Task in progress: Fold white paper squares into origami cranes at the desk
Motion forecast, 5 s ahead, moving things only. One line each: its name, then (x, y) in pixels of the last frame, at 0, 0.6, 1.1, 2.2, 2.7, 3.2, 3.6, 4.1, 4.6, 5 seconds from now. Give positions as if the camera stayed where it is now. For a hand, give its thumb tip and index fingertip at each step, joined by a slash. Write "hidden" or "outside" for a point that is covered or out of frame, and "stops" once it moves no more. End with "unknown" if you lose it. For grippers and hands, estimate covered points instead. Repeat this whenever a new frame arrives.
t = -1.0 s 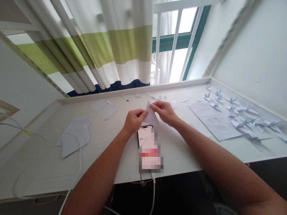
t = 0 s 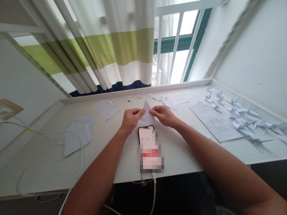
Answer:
white origami paper square: (148, 115) (150, 109) (150, 109) (145, 111) (141, 115) (141, 114) (138, 112) (139, 107) (140, 109) (141, 109)
left hand: (147, 109)/(147, 111) (149, 111)/(147, 116) (148, 110)/(146, 117) (144, 105)/(143, 112) (141, 105)/(139, 112) (141, 105)/(138, 112) (137, 102)/(136, 108) (135, 100)/(136, 104) (138, 101)/(138, 105) (140, 102)/(139, 107)
right hand: (148, 110)/(150, 116) (152, 105)/(151, 110) (151, 106)/(151, 112) (147, 110)/(151, 119) (144, 117)/(149, 123) (145, 117)/(149, 122) (147, 118)/(150, 122) (156, 101)/(155, 108) (150, 109)/(150, 108) (148, 114)/(144, 109)

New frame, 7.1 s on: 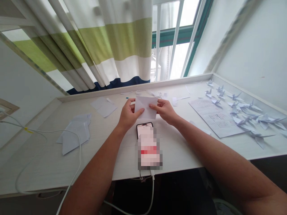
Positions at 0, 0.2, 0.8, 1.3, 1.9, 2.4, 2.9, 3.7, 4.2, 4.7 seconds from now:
white origami paper square: (146, 107) (148, 106) (147, 106) (144, 103) (145, 105) (145, 108) (145, 109) (146, 115) (146, 115) (147, 105)
left hand: (146, 109)/(138, 101) (146, 108)/(143, 104) (144, 107)/(134, 104) (143, 107)/(141, 101) (144, 106)/(141, 101) (143, 106)/(141, 106) (143, 104)/(140, 106) (148, 109)/(146, 110) (147, 107)/(143, 102) (145, 103)/(143, 106)
right hand: (148, 105)/(148, 104) (151, 102)/(151, 101) (151, 102)/(154, 98) (150, 105)/(154, 92) (150, 105)/(149, 101) (149, 104)/(149, 104) (149, 104)/(150, 105) (146, 109)/(147, 111) (147, 107)/(148, 111) (149, 100)/(151, 104)

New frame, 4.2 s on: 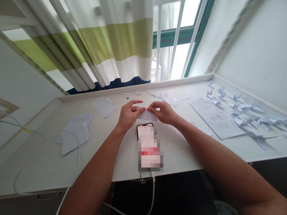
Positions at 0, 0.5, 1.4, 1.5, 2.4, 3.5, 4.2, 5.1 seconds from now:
white origami paper square: (147, 115) (148, 105) (147, 103) (147, 103) (145, 106) (147, 114) stops
left hand: (148, 107)/(144, 102) (146, 103)/(143, 106) (145, 105)/(140, 99) (145, 105)/(142, 102) (142, 106)/(140, 104) (146, 108)/(144, 111) (144, 109)/(144, 110) (145, 108)/(144, 108)
right hand: (148, 107)/(148, 112) (150, 100)/(151, 104) (151, 102)/(152, 100) (151, 102)/(152, 100) (150, 104)/(150, 105) (149, 109)/(151, 112) stops

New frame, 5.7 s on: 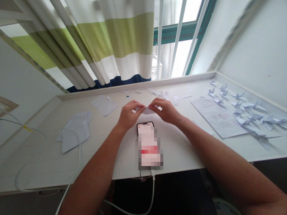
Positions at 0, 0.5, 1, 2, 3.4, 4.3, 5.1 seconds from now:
white origami paper square: (147, 110) (146, 106) (147, 104) stops
left hand: (146, 107)/(146, 108) (141, 104)/(139, 99) (144, 104)/(142, 102) (144, 104)/(141, 98) (145, 107)/(141, 94) (143, 103)/(140, 98) (143, 106)/(139, 95)
right hand: (149, 107)/(149, 110) (153, 102)/(152, 104) (152, 100)/(150, 99) (150, 102)/(150, 98) (151, 101)/(151, 95) (150, 102)/(150, 99) (150, 104)/(150, 97)

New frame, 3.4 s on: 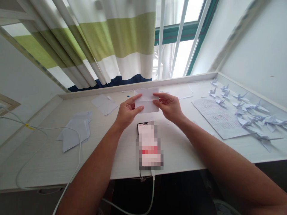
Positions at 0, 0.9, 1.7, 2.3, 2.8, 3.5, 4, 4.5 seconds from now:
white origami paper square: (147, 100) (146, 102) (147, 102) (148, 105) (145, 103) (148, 110) stops
left hand: (146, 107)/(142, 94) (144, 102)/(141, 97) (144, 105)/(140, 95) (146, 104)/(144, 101) (146, 103)/(143, 101) (148, 106)/(146, 105) (149, 106)/(145, 106) (150, 106)/(143, 105)
right hand: (152, 101)/(152, 95) (151, 102)/(151, 99) (151, 104)/(151, 97) (150, 103)/(149, 100) (149, 102)/(149, 100) (148, 106)/(148, 106) (148, 106)/(150, 104) (145, 108)/(146, 107)

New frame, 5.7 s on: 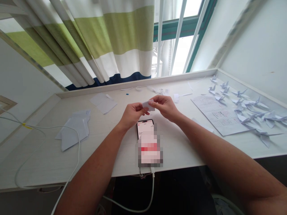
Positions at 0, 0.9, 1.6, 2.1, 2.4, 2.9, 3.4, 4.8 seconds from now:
white origami paper square: (148, 106) (153, 101) (152, 101) stops
left hand: (152, 107)/(149, 109) (152, 105)/(145, 106) (149, 105)/(148, 97) (149, 105)/(148, 104) (151, 106)/(147, 106) (152, 105)/(146, 106) (152, 107)/(145, 102) (152, 102)/(147, 105)
right hand: (148, 102)/(149, 104) (151, 96)/(152, 98) (151, 95)/(148, 96) (150, 96)/(148, 97) (149, 97)/(149, 100) (149, 97)/(148, 100) (148, 98)/(148, 98) (152, 93)/(149, 100)

